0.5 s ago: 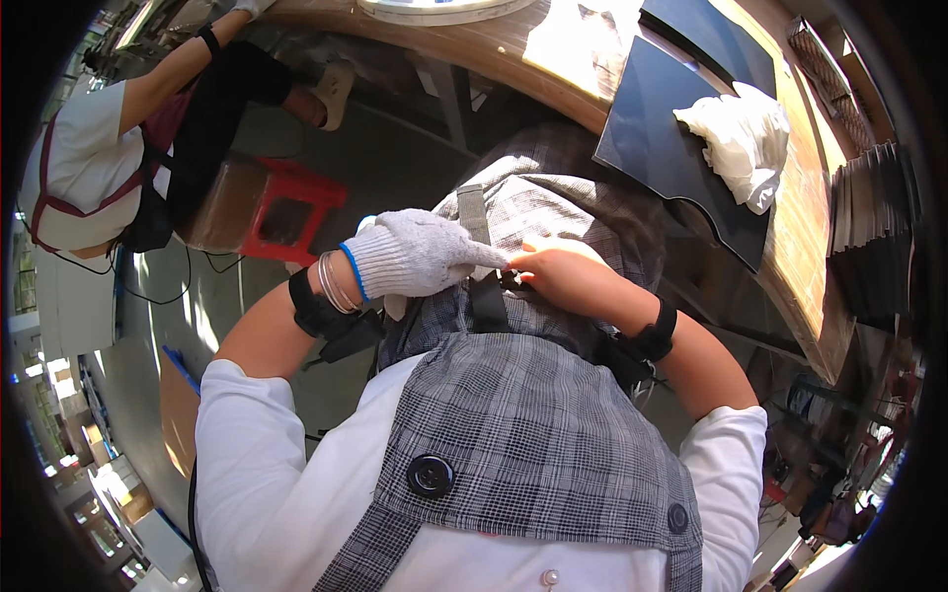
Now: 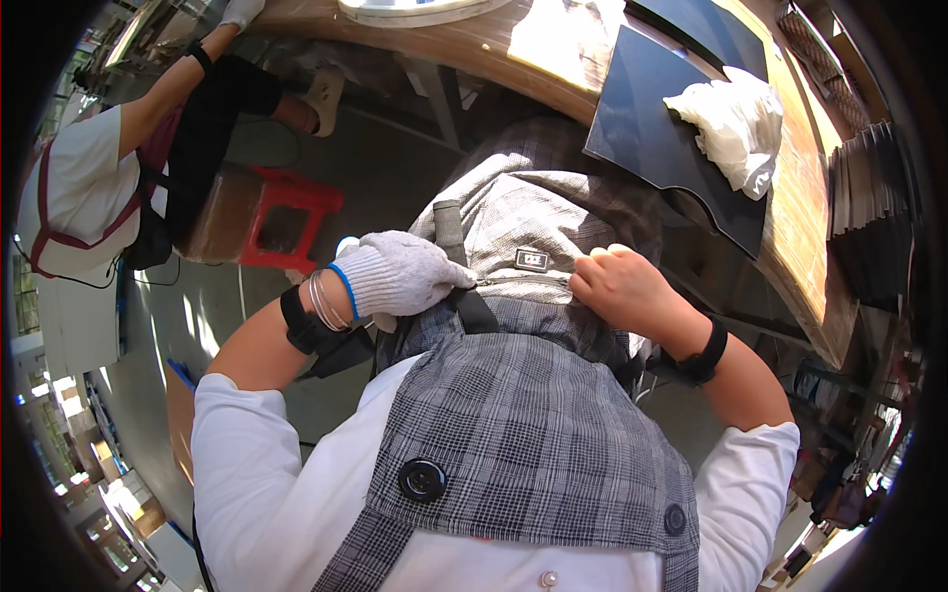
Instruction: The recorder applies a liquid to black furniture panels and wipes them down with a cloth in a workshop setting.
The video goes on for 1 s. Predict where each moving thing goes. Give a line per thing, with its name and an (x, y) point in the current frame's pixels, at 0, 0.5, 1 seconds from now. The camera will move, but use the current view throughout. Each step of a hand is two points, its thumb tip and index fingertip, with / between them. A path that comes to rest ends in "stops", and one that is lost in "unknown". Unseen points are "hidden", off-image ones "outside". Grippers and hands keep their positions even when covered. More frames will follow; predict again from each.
white knit glove with blue cuff: (351, 247) (394, 193) (422, 212)
left hand: (446, 287)/(462, 283) (505, 234)/(512, 222) (556, 280)/(538, 249)
right hand: (587, 291)/(591, 286) (582, 326)/(574, 313) (577, 294)/(572, 281)

